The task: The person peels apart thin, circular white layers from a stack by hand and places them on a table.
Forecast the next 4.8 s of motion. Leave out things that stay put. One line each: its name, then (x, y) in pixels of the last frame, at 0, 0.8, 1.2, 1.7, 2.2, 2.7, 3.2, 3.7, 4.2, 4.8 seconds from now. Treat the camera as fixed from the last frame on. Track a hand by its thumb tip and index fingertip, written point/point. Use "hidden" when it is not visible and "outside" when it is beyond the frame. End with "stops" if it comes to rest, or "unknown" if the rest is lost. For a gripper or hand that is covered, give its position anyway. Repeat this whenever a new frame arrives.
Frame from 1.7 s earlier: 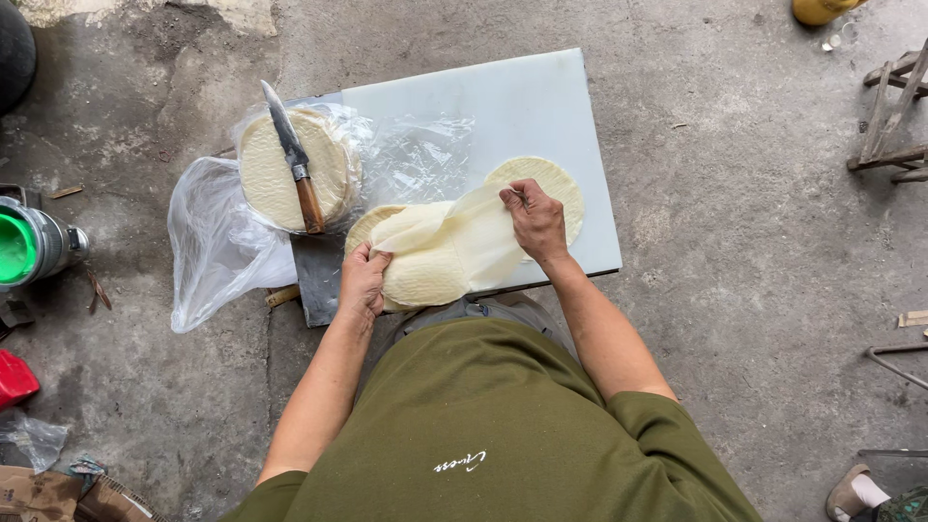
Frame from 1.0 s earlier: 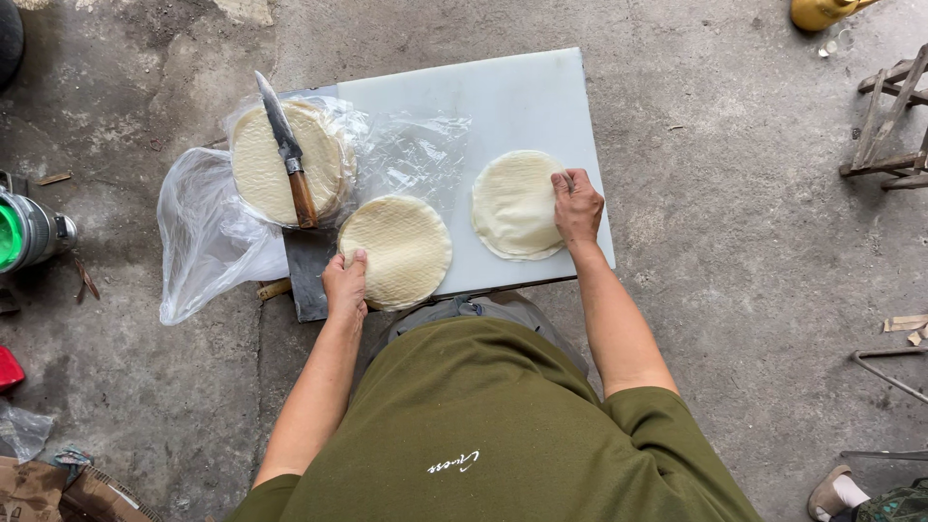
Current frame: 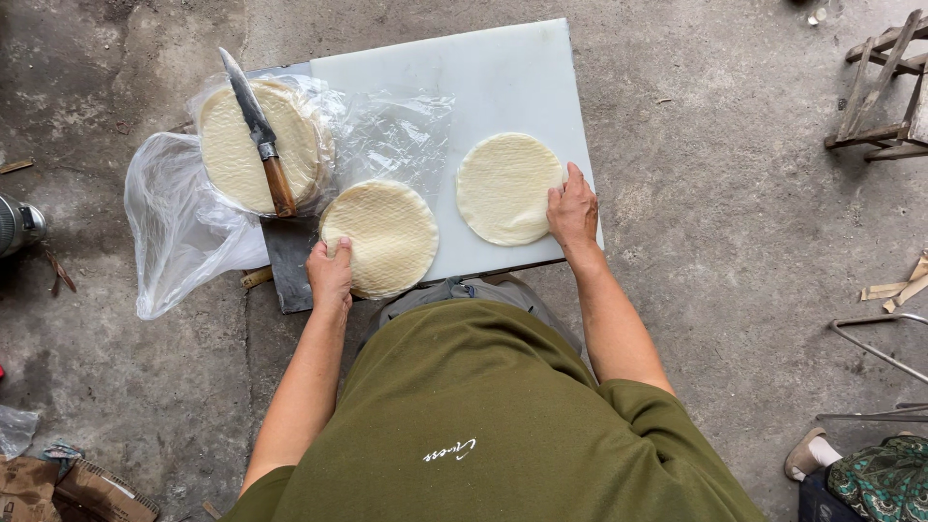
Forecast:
thin round dough wrapper: (510, 188) (561, 138) (511, 184) (508, 192) stops
thin round dough wrapper: (380, 238) (379, 239) (378, 237) (377, 238) (376, 239) (376, 240) (375, 238) (407, 230) (408, 246) (401, 240)
left hand: (346, 236)/(344, 235) (347, 238)/(345, 237) (345, 236)/(344, 237) (345, 238)/(343, 238) (342, 239)/(341, 240) (342, 239)/(341, 239) (342, 238)/(340, 241) (411, 269)/(403, 253) (404, 228)/(406, 231) (380, 238)/(386, 225)
right hand: (552, 190)/(573, 163) (516, 154)/(519, 154) (469, 205)/(474, 199) (456, 219)/(467, 202) (553, 203)/(563, 206) (551, 207)/(559, 210) (556, 203)/(565, 204) (404, 220)/(406, 223) (391, 257)/(401, 235) (423, 215)/(417, 209)

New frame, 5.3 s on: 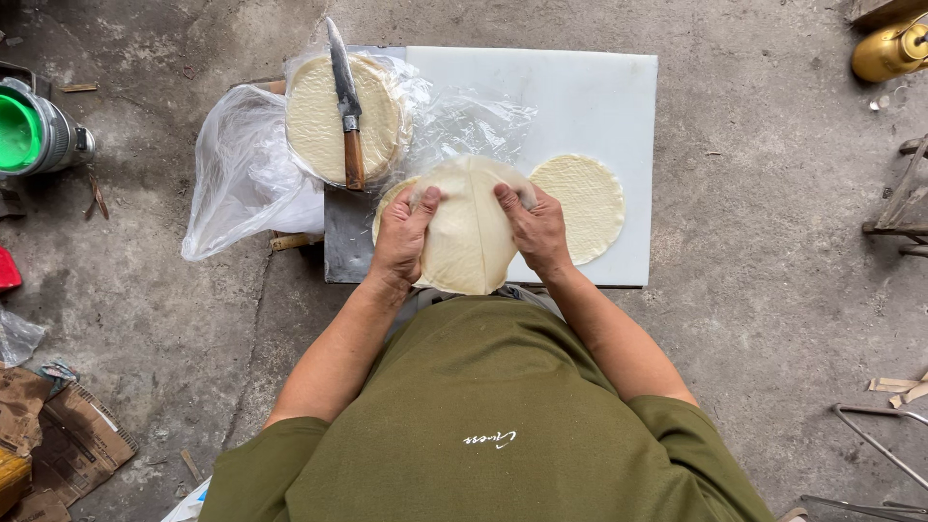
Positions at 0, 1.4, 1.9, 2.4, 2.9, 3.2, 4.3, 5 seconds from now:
thin round dough wrapper: (496, 225) (579, 196) (582, 192) (571, 199) (569, 200) (574, 199) (573, 188) (572, 202)
thin round dough wrapper: (457, 228) (436, 227) (436, 227) (435, 225) (431, 225) (431, 225) (428, 221) (442, 222)
left hand: (432, 191)/(444, 191) (403, 209)/(406, 206) (403, 209)/(405, 207) (401, 205)/(405, 203) (398, 206)/(402, 205) (398, 205)/(402, 204) (395, 204)/(397, 203) (414, 211)/(411, 212)
right hand: (501, 190)/(491, 191) (545, 230)/(548, 230) (565, 203)/(570, 205) (620, 205)/(619, 206) (606, 214)/(607, 219) (616, 206)/(613, 212) (541, 230)/(539, 212) (511, 229)/(516, 213)

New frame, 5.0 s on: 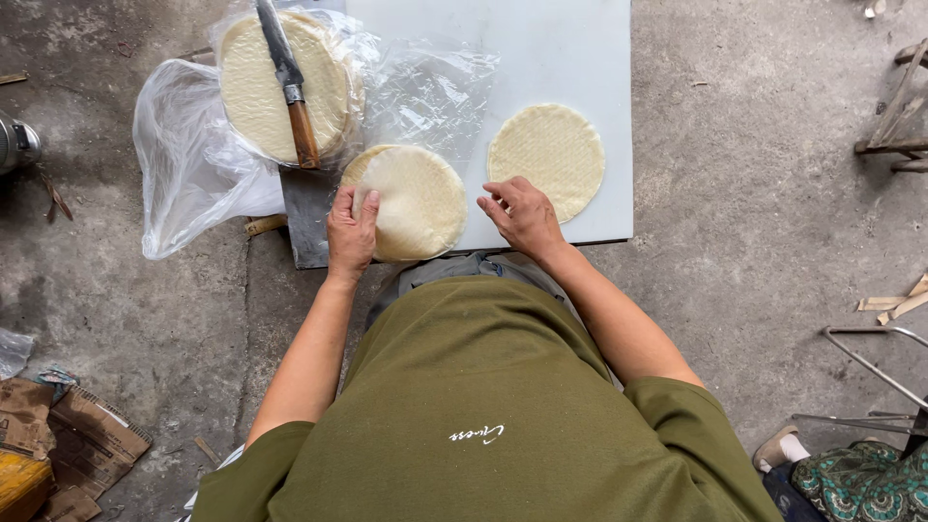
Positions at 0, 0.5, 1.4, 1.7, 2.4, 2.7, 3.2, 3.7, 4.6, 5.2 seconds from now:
thin round dough wrapper: (407, 202) (416, 219) (396, 204) (405, 191) (402, 191) (398, 191) (401, 190) (394, 193) (399, 211) (432, 225)
left hand: (375, 193)/(373, 193) (379, 219)/(378, 209) (378, 197)/(361, 188) (409, 192)/(417, 193) (404, 197)/(411, 200) (409, 197)/(417, 200) (410, 198)/(419, 200) (400, 192)/(403, 197) (402, 194)/(390, 185) (411, 193)/(414, 195)
right hand: (481, 203)/(485, 185) (426, 182)/(423, 166) (436, 193)/(433, 185) (422, 212)/(420, 203) (419, 210)/(418, 201) (417, 213)/(420, 202) (428, 195)/(432, 200) (422, 194)/(430, 192) (402, 202)/(405, 198) (427, 176)/(425, 177)

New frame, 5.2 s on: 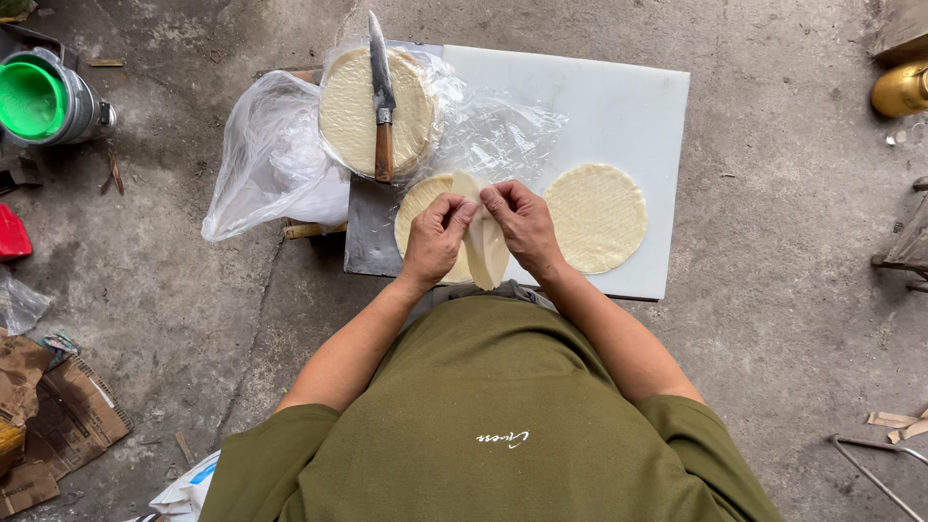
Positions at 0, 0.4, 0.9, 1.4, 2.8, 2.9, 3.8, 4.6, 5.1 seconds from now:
thin round dough wrapper: (483, 239) (480, 219) (500, 225) (502, 214) (451, 221) (451, 221) (448, 217) stops
thin round dough wrapper: (492, 239) (496, 228) (518, 230) (529, 228) (581, 209) (581, 208) (651, 157) (590, 190) (566, 192)
left hand: (470, 208)/(471, 210) (467, 199)/(473, 195) (478, 199)/(481, 205) (502, 200)/(510, 203) (425, 202)/(423, 200) (426, 204)/(423, 200) (417, 199)/(420, 201) stops
right hand: (488, 194)/(483, 196) (493, 203)/(495, 204) (532, 183)/(528, 189) (533, 200)/(534, 199) (623, 208)/(637, 204) (622, 209)/(635, 205) (612, 179)/(613, 172) (556, 217)/(559, 210) (622, 184)/(620, 176)

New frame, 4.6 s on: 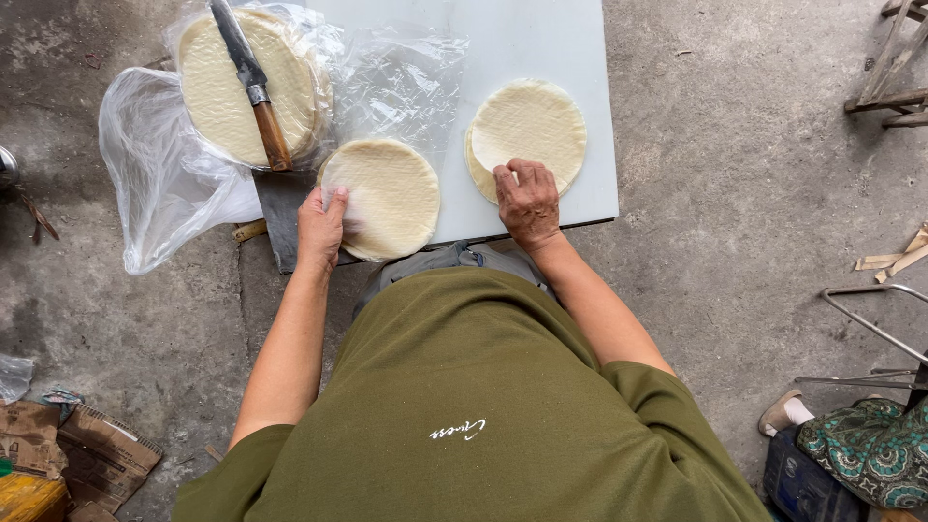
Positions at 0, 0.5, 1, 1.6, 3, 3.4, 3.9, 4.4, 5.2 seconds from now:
stack of round dough wrappers: (378, 200) (378, 200) (378, 200) (378, 200) (378, 200) (378, 200) (378, 200) (350, 196) (326, 250)
clear plastic film sheet: (402, 90) (402, 90) (402, 90) (402, 90) (402, 90) (402, 90) (402, 90) (402, 90) (393, 119)
thin round dough wrapper: (380, 199) (379, 201) (379, 201) (379, 205) (510, 151) (513, 155) (503, 148) stops
thin round dough wrapper: (529, 135) (504, 142) (519, 147) (517, 153) hidden hidden hidden hidden hidden
left hand: (343, 187)/(348, 186) (343, 188)/(348, 186) (342, 188)/(346, 187) (341, 190)/(345, 192) (466, 152)/(451, 145) (469, 166)/(451, 163) (422, 171)/(399, 159) (348, 185)/(331, 175) (405, 199)/(405, 132)
right hand: (498, 174)/(498, 166) (563, 120)/(560, 110) (569, 143)/(575, 140) (568, 149)/(579, 142) (540, 164)/(540, 168) (551, 169)/(558, 175) (555, 172)/(573, 179) (427, 213)/(442, 196) (476, 231)/(468, 216)

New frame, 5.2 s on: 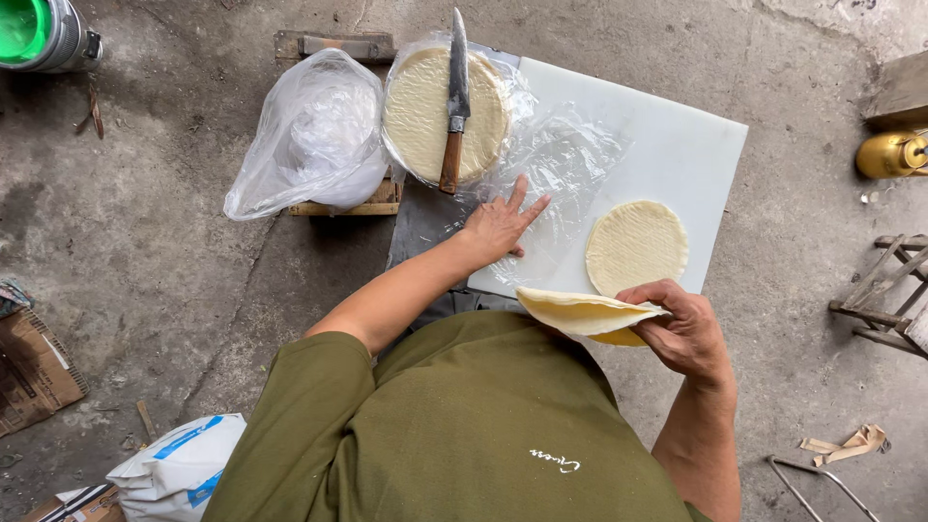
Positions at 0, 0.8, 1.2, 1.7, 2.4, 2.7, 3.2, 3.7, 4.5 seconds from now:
stack of round dough wrappers: (587, 315) (535, 280) (625, 296) (576, 293) (515, 226) (514, 231) (552, 239) (549, 231) (511, 218)
clear plastic film sheet: (551, 186) (449, 288) (568, 190) (565, 143) stops
thin round dough wrapper: hidden hidden hidden hidden (504, 221) (517, 227) (599, 249) (626, 251) (727, 281)
left hand: (518, 251)/(546, 196) (439, 325)/(438, 314) (528, 215)/(532, 212) (533, 221)/(572, 213) (497, 234)/(505, 218) (498, 221)/(516, 222) (508, 205)/(531, 218) (488, 189)/(510, 193) (465, 188)/(481, 189)
right hand: (627, 317)/(628, 303) (573, 269)/(566, 258) (672, 304)/(666, 281) (608, 286)/(602, 269) (492, 221)/(510, 218) (510, 227)/(526, 220) (646, 222)/(637, 221) (694, 243)/(683, 239) (777, 258)/(769, 267)

